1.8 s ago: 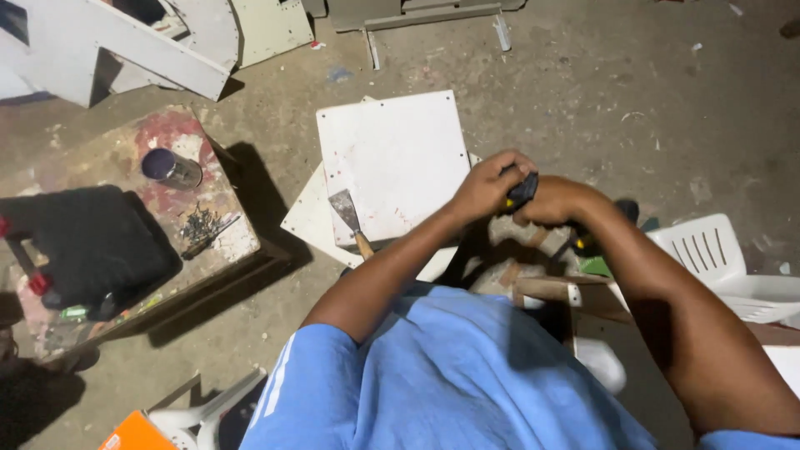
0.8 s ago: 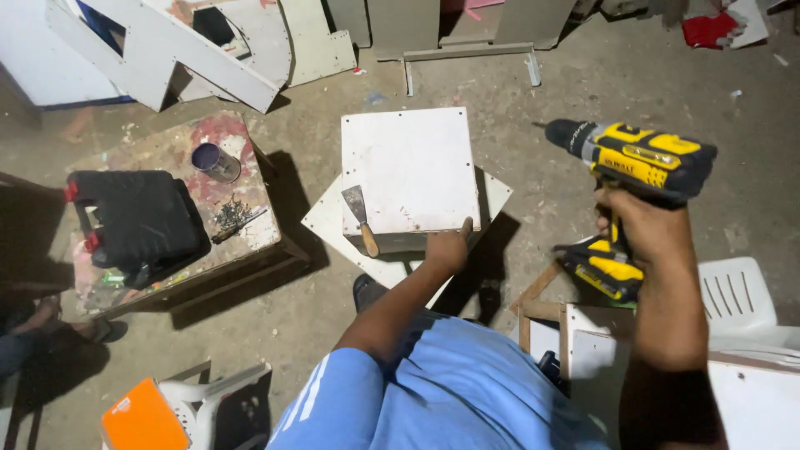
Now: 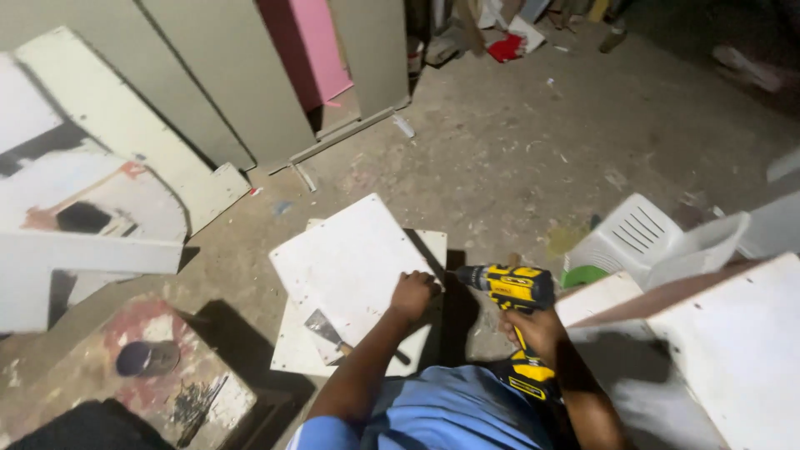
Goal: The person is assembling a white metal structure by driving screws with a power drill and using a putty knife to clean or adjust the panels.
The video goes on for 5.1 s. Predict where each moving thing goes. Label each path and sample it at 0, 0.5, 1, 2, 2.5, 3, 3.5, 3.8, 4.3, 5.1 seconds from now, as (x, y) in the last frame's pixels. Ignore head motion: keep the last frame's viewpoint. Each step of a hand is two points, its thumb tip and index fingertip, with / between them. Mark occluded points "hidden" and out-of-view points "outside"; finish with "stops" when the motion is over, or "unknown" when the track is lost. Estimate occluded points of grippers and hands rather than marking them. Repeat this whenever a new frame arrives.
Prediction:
yellow and black cordless drill: (515, 295) (463, 296) (462, 235) (432, 300) (473, 315) (437, 256) (403, 249) (399, 248) (382, 251) (389, 248)
putty knife with wooden handle: (332, 335) (332, 335) (335, 342) (254, 305) (223, 327) (395, 322) (409, 314) (410, 317) (404, 317) (360, 229)
white square box structure: (352, 275) (352, 275) (352, 275) (330, 275) (312, 286) stops
left hand: (434, 296)/(433, 290) (414, 317)/(414, 312) (350, 344)/(318, 353) (264, 324)/(257, 311) (235, 333)/(224, 323) (376, 347)/(384, 331) (403, 339)/(399, 324) (401, 339)/(400, 326) (406, 330)/(403, 326) (369, 243)/(367, 244)
right hand: (500, 312)/(506, 327) (418, 302)/(415, 286) (455, 257)/(462, 253) (412, 308)/(412, 316) (447, 329)/(456, 326) (430, 278)/(431, 275) (409, 271)/(426, 264) (400, 269)/(415, 262) (386, 270)/(397, 252) (403, 264)/(418, 258)

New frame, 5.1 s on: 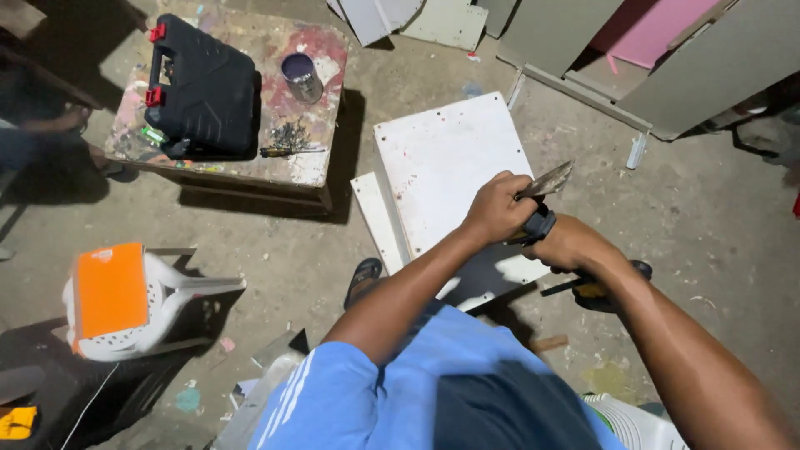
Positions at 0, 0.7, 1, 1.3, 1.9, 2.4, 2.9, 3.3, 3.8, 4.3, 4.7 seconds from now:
yellow and black cordless drill: (538, 225) (539, 216) (540, 216) (543, 217) (605, 205) (606, 215) (613, 224) (613, 221) (600, 202) (611, 204) (617, 204)
putty knife with wooden handle: (540, 185) (544, 171) (549, 166) (552, 167) (462, 185) (464, 190) (442, 180) stops
left hand: (531, 202)/(527, 201) (535, 188)/(530, 191) (537, 185)/(533, 189) (542, 185)/(537, 187) (484, 190)/(487, 193) (481, 173)/(487, 189) (442, 203)/(435, 201) (439, 200)/(435, 202) (442, 206)/(436, 198) (440, 199)/(437, 202) (441, 199)/(438, 202)
right hand: (527, 247)/(543, 259) (536, 238)/(550, 247) (538, 236)/(552, 248) (536, 241)/(547, 247) (591, 238)/(594, 239) (582, 240)/(585, 237) (598, 252)/(602, 254) (599, 250)/(600, 249) (602, 232)/(608, 237) (613, 236)/(613, 237) (615, 236)/(614, 237)

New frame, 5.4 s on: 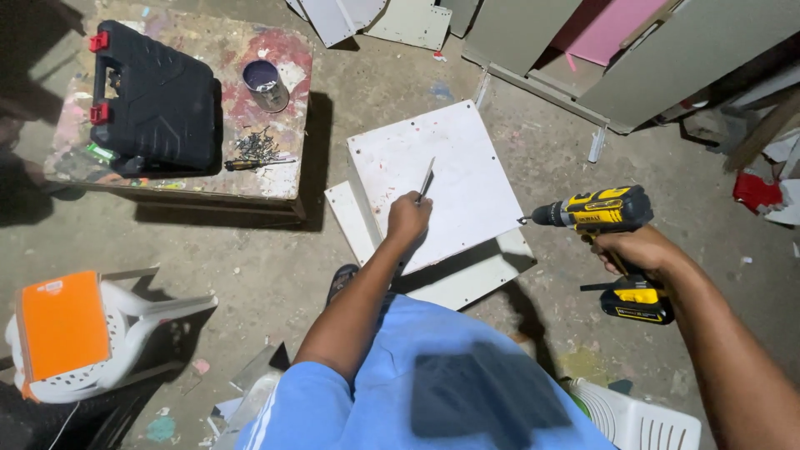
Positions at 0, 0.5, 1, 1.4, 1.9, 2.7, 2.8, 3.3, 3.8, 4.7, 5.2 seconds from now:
yellow and black cordless drill: (602, 216) (672, 280) (712, 365) (701, 350) (665, 314) (447, 238) (437, 234) (429, 211) stops
putty knife with wooden handle: (425, 184) (542, 219) (536, 235) (529, 226) (509, 171) (278, 191) (268, 218) (421, 253) (504, 285) (472, 290) (456, 266)
left hand: (429, 201)/(426, 209) (518, 218)/(522, 219) (525, 221)/(520, 217) (512, 234)/(511, 226) (497, 184)/(495, 188) (305, 192)/(306, 193) (286, 213)/(291, 212) (427, 249)/(436, 256) (412, 246)/(405, 237) (442, 293)/(447, 283) (437, 297)/(437, 290)
right hand: (597, 249)/(595, 247) (641, 302)/(634, 293) (673, 371)/(664, 352) (658, 356)/(652, 339) (623, 328)/(627, 321) (470, 245)/(448, 213) (457, 237)/(434, 209) (452, 211)/(451, 196) (495, 252)/(494, 254) (467, 260)/(473, 264) (463, 250)/(465, 253)

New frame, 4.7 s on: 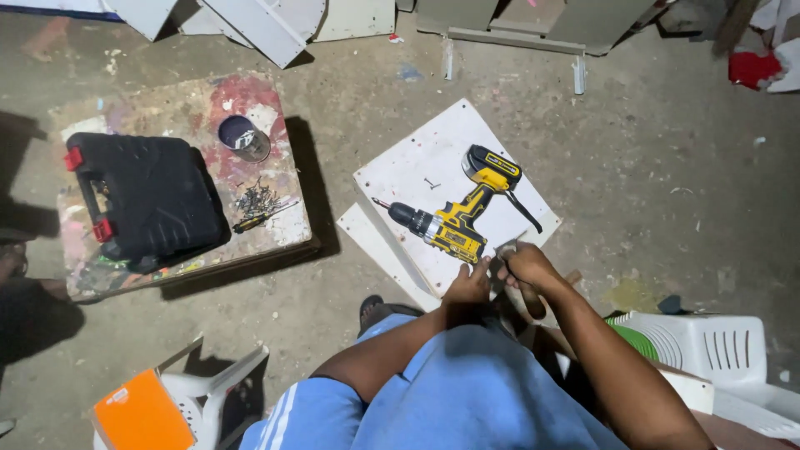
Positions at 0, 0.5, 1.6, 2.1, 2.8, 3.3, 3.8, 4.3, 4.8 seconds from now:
putty knife with wooden handle: (520, 278) (497, 259) (500, 249) (513, 230) (504, 245) (526, 262) (521, 266) (509, 244) (541, 260)
left hand: (486, 284)/(487, 272) (486, 292)/(482, 284) (493, 299)/(487, 276) (483, 293)/(481, 275) (482, 289)/(488, 277) (479, 282)/(487, 281) (476, 282)/(486, 282) (477, 280)/(486, 279) (484, 288)/(489, 270)
right hand: (506, 251)/(511, 250) (499, 243)/(500, 242) (488, 230)/(501, 253) (518, 237)/(518, 236) (515, 251)/(503, 241) (496, 242)/(498, 255) (497, 242)/(496, 250) (497, 239)/(498, 241) (528, 231)/(533, 251)

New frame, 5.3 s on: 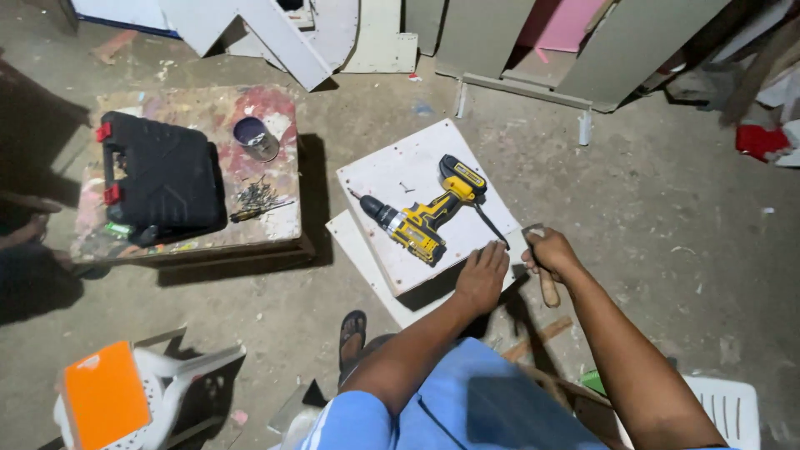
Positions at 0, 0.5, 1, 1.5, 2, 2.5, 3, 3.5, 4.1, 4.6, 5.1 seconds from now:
putty knife with wooden handle: (542, 269) (533, 255) (529, 244) (532, 247) (534, 246) (525, 255) (538, 260) (510, 238) (545, 236) (534, 231) (540, 245)
left hand: (496, 281)/(503, 256) (495, 268)/(500, 246) (499, 266)/(503, 250) (499, 266)/(503, 249) (489, 263)/(496, 249) (491, 262)/(498, 246) (488, 262)/(500, 250) (492, 262)/(497, 248) (480, 283)/(498, 246) (491, 269)/(500, 244) (496, 257)/(504, 246)
right hand: (527, 234)/(531, 236) (515, 229)/(519, 235) (518, 230)/(519, 235) (519, 231)/(520, 232) (518, 223)/(517, 229) (515, 233)/(512, 241) (518, 232)/(520, 238) (511, 221)/(513, 231) (538, 228)/(539, 235) (535, 233)/(522, 224) (514, 227)/(518, 237)

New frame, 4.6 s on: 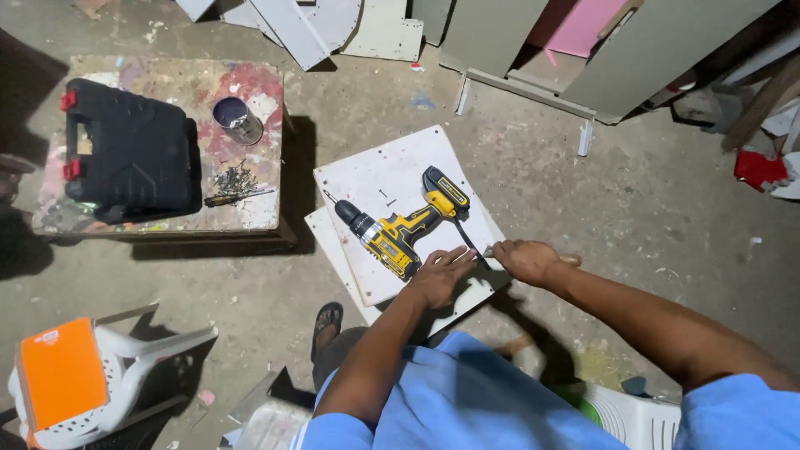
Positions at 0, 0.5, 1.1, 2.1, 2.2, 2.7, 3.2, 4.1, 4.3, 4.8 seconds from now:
putty knife with wooden handle: (510, 254) (514, 268) (497, 240) (497, 244) (525, 241) (495, 280) (559, 322) (373, 169) (365, 169) (385, 163)
left hand: (460, 289)/(473, 264) (465, 280)/(476, 268) (463, 280)/(473, 269) (443, 296)/(471, 263) (444, 297)/(471, 263) (446, 296)/(474, 261) (468, 261)/(484, 239) (296, 184)/(298, 176) (334, 178)/(337, 170) (390, 199)/(390, 198)
right hand: (511, 256)/(499, 244) (490, 247)/(494, 258) (495, 240)/(501, 243) (495, 243)/(495, 239) (497, 242)/(493, 242) (485, 245)/(488, 253) (567, 291)/(566, 290) (384, 150)/(391, 153) (397, 183)/(407, 169) (410, 238)/(395, 220)

